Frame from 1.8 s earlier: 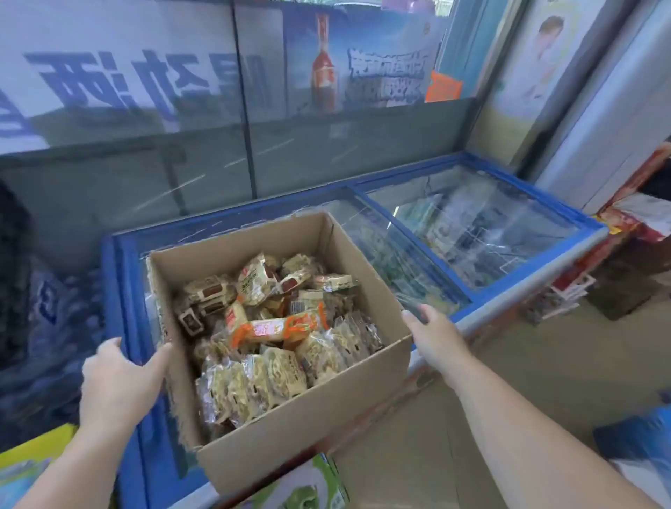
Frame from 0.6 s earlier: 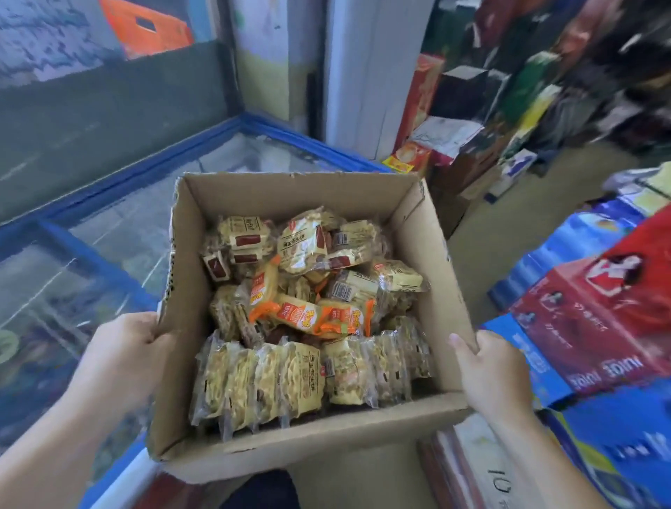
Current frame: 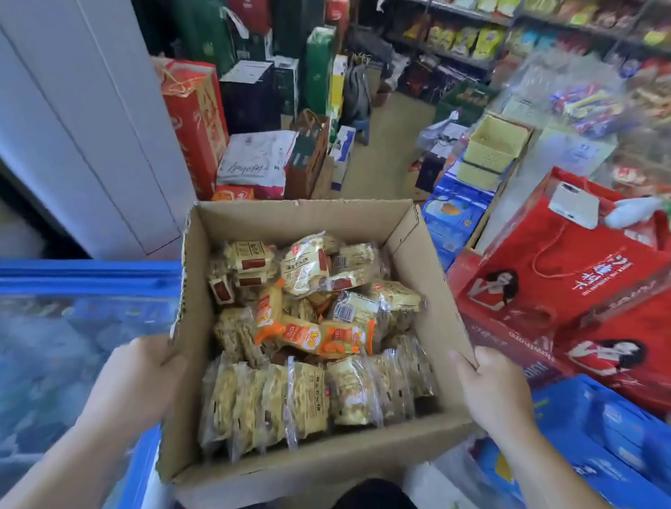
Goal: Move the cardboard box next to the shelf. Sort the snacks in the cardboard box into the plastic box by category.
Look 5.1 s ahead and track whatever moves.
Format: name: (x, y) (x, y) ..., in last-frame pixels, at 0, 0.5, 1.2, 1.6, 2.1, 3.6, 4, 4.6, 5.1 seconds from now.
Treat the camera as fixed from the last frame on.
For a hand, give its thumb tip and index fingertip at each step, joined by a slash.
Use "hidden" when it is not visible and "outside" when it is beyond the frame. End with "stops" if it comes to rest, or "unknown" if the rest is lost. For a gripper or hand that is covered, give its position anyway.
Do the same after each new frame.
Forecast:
open cardboard box of snacks: (315, 346) (359, 190) (383, 102) (400, 88) (447, 79) (497, 113) stops
orange cake packet: (298, 333) (298, 333) (298, 333) (298, 333) (298, 333) (298, 333) (298, 333) (298, 333) (505, 85)
orange cake packet: (345, 338) (345, 338) (345, 338) (345, 338) (345, 338) (345, 338) (345, 338) (493, 106) (498, 103)
left hand: (173, 365)/(157, 385) (286, 178)/(287, 181) (338, 82)/(338, 80) (365, 66)/(363, 62) (421, 52)/(418, 50) (512, 79)/(519, 78) (493, 93)/(491, 93) (492, 92)/(498, 99) (506, 85)/(509, 84)
right hand: (455, 356)/(487, 381) (440, 204)/(453, 209) (438, 119)/(443, 123) (448, 103)/(451, 105) (479, 97)/(480, 97) (492, 93)/(499, 94) (491, 99)/(500, 109) stops

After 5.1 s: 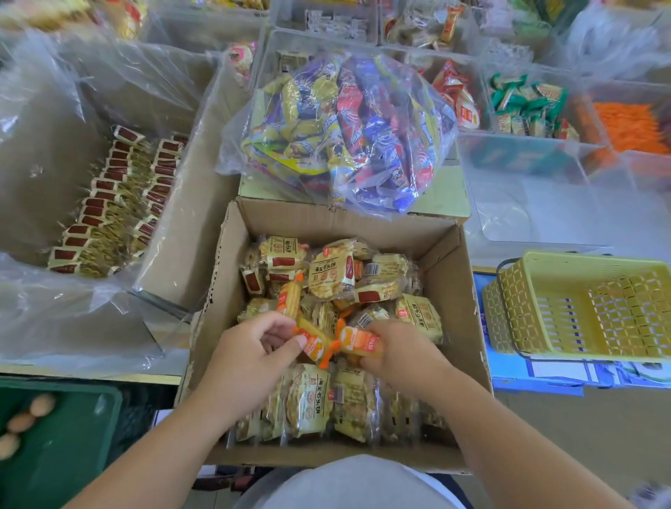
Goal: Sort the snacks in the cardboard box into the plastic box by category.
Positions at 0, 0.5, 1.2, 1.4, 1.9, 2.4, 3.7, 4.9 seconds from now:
orange cake packet: (311, 342) (260, 303) (232, 326) (235, 325) (237, 327) (243, 327) (578, 297) (584, 314)
orange cake packet: (360, 341) (285, 331) (257, 362) (260, 361) (262, 363) (263, 366) (585, 336) hidden
orange cake packet: hidden hidden (340, 307) (337, 309) (335, 314) (320, 334) (583, 330) (629, 328)
left hand: (303, 338)/(300, 329) (294, 301)/(303, 303) (267, 324)/(248, 309) (267, 325)/(250, 310) (269, 327)/(255, 309) (277, 331)/(258, 311) (599, 314)/(584, 292) (358, 315)/(357, 270)
right hand: (362, 357)/(363, 337) (284, 335)/(295, 317) (321, 295)/(337, 287) (313, 307)/(334, 291) (334, 326)/(334, 302) (340, 349)/(334, 322) (574, 330)/(577, 337) (387, 299)/(379, 273)

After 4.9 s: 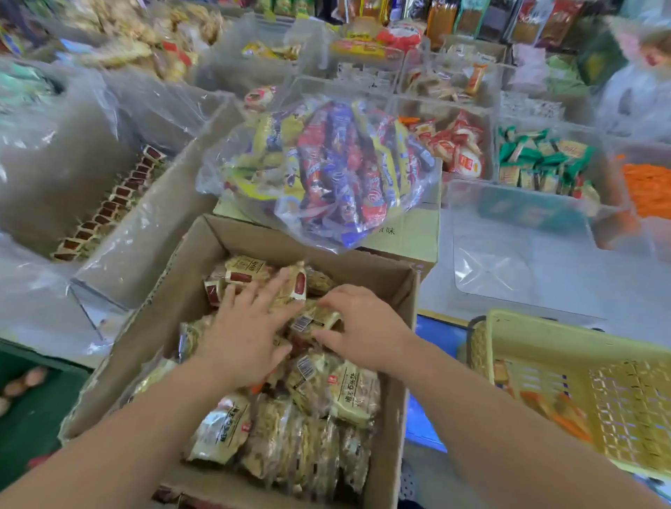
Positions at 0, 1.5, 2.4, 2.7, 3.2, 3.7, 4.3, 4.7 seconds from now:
pair of orange cake packets: (240, 343) (240, 343) (238, 303) (199, 279) (252, 291) (484, 350) (567, 389) (548, 385)
pair of orange cake packets: hidden (298, 331) (295, 303) (289, 305) (345, 280) (623, 374) (587, 401) (580, 408)
left hand: (294, 344)/(304, 297) (240, 365)/(261, 322) (239, 335)/(217, 325) (198, 302)/(186, 311) (257, 318)/(248, 329) (503, 386)/(469, 387) (572, 421)/(547, 395) (554, 409)/(534, 377)
right hand: (312, 331)/(319, 304) (292, 350)/(295, 288) (294, 350)/(285, 317) (288, 344)/(280, 309) (334, 331)/(335, 278) (596, 422)/(605, 365) (579, 440)/(562, 395) (571, 390)/(557, 367)

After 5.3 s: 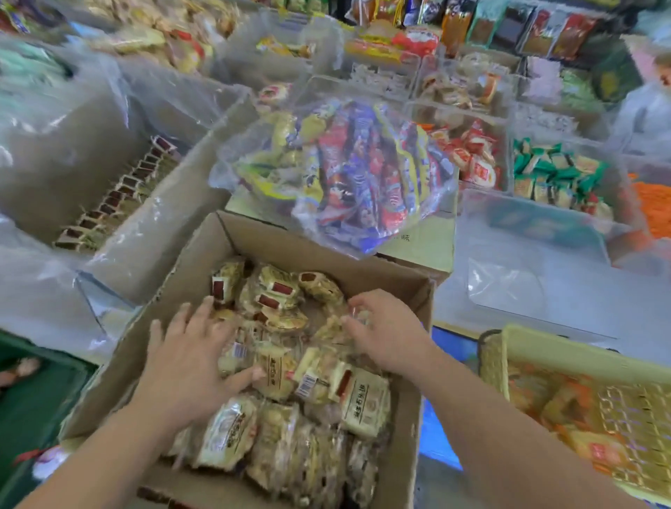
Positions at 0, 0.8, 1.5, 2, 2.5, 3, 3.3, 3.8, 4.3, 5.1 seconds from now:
bunch of orange cake packets: hidden hidden (308, 321) (288, 327) (291, 346) (394, 365) (419, 367) (446, 370) (462, 384) (611, 429)
small bunch of orange cake packets: hidden hidden hidden hidden hidden hidden hidden hidden (395, 311) (561, 420)
left hand: (264, 364)/(239, 320) (253, 378)/(245, 335) (249, 376)/(243, 339) (246, 372)/(242, 336) (250, 347)/(244, 318) (370, 345)/(360, 339) (381, 317)/(379, 341) (389, 370)/(390, 372) (391, 311)/(405, 301) (543, 395)/(560, 382)
right hand: (343, 317)/(346, 317) (322, 314)/(342, 313) (291, 318)/(306, 328) (293, 363)/(298, 332) (298, 388)/(298, 341) (372, 400)/(395, 350) (391, 398)/(423, 352) (412, 391)/(435, 358) (427, 399)/(436, 372) (588, 436)/(594, 382)

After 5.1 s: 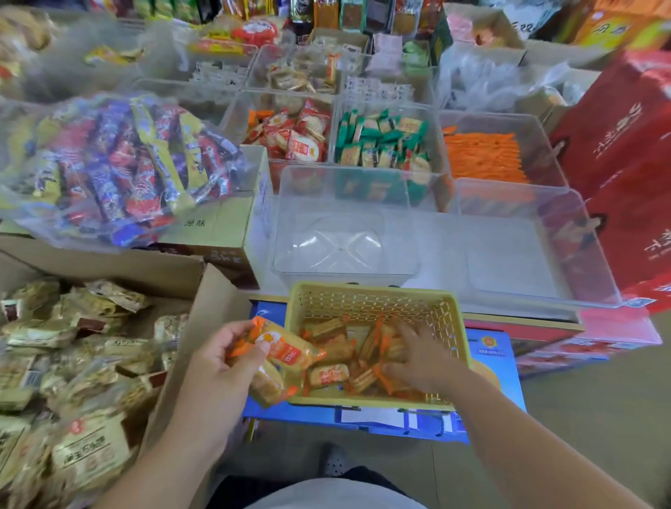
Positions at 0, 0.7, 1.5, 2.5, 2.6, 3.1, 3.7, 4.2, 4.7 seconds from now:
small bunch of orange cake packets: (275, 357) (303, 354) hidden hidden hidden hidden hidden hidden hidden
handful of beige cracker packets: outside outside outside outside outside outside outside (12, 290) (12, 290)
handful of beige cracker packets: (31, 466) (31, 466) (31, 466) (45, 451) (40, 449) outside (51, 324) outside outside
left hand: (266, 339)/(265, 323) (296, 367)/(296, 327) outside outside outside/(3, 408) outside outside outside (1, 443)/(26, 403)
right hand: (380, 366)/(397, 317) (306, 356)/(309, 330) outside/(19, 397) (9, 491)/(98, 426) (18, 487)/(89, 447) (10, 420)/(51, 393) (85, 322)/(114, 276) (13, 443)/(2, 427) (68, 368)/(94, 356)

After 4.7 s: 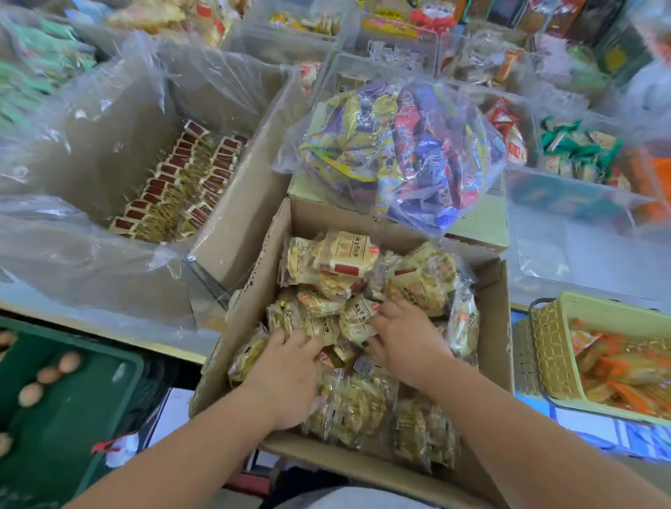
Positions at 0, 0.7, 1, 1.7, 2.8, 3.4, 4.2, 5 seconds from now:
bunch of orange cake packets: hidden (314, 351) (327, 350) (366, 349) (387, 338) (383, 345) (382, 351) (386, 351)
small bunch of orange cake packets: hidden hidden hidden hidden hidden hidden (305, 306) (317, 324)
left hand: (327, 394)/(315, 359) (279, 414)/(278, 397) (293, 388)/(284, 341) (336, 331)/(301, 310) (312, 323)/(308, 294) (317, 329)/(307, 301) (323, 327)/(310, 291) (337, 327)/(320, 292)
right hand: (369, 336)/(371, 327) (303, 362)/(334, 326) (301, 362)/(314, 353) (361, 371)/(366, 358) (370, 344)/(378, 336) (368, 351)/(377, 346) stops

